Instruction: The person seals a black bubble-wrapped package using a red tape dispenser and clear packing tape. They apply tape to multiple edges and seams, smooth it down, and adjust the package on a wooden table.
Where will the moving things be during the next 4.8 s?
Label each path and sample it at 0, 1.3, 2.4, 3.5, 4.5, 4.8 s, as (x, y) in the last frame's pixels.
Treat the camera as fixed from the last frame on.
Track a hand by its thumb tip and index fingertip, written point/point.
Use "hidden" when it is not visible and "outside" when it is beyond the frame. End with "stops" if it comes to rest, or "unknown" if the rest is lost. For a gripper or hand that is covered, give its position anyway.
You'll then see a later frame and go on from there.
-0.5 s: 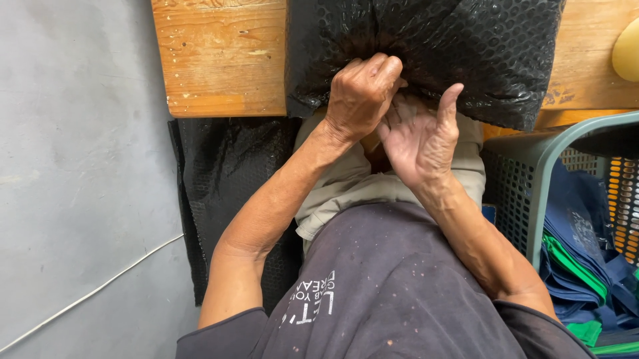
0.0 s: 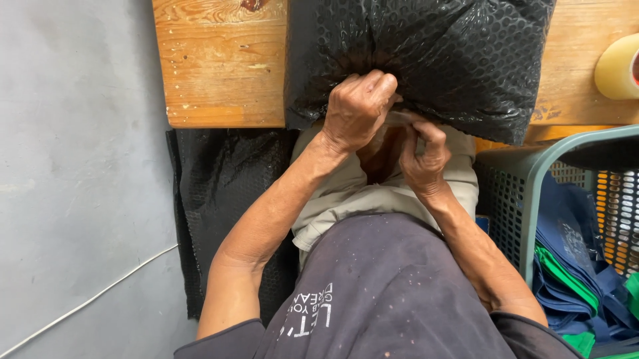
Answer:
black bubble-wrapped package: (419, 45) (415, 30) (414, 26) (415, 28) (417, 30) (415, 33)
left hand: (379, 80)/(382, 97) (395, 83)/(384, 93) (387, 75)/(371, 60) (395, 102)/(395, 101) (376, 105)/(370, 108) (373, 93)/(373, 87)
right hand: (409, 127)/(415, 123) (406, 102)/(403, 108) (371, 73)/(450, 9) (420, 98)/outside (385, 88)/(451, 6) (391, 126)/(450, 36)

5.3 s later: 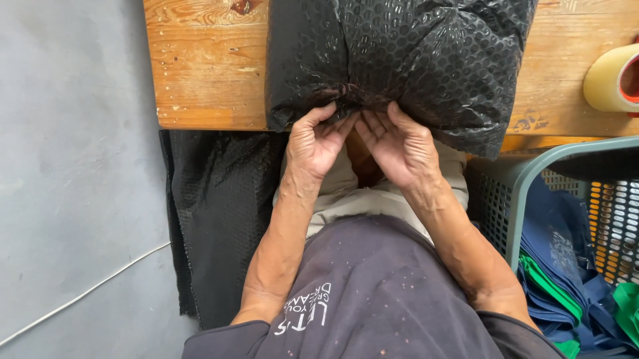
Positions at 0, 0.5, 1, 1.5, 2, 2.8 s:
black bubble-wrapped package: (399, 52) (417, 52) (417, 47) (414, 31) (400, 30) (369, 19)
left hand: (331, 104)/(333, 96) (284, 100)/(300, 103) (302, 112)/(308, 114) (283, 39)/(269, 14) (302, 55)/(278, 25) (286, 42)/outside
right hand: (392, 104)/(382, 99) (427, 117)/(426, 106) (414, 107)/(405, 100) (509, 19)/outside (481, 36)/outside (434, 28)/outside

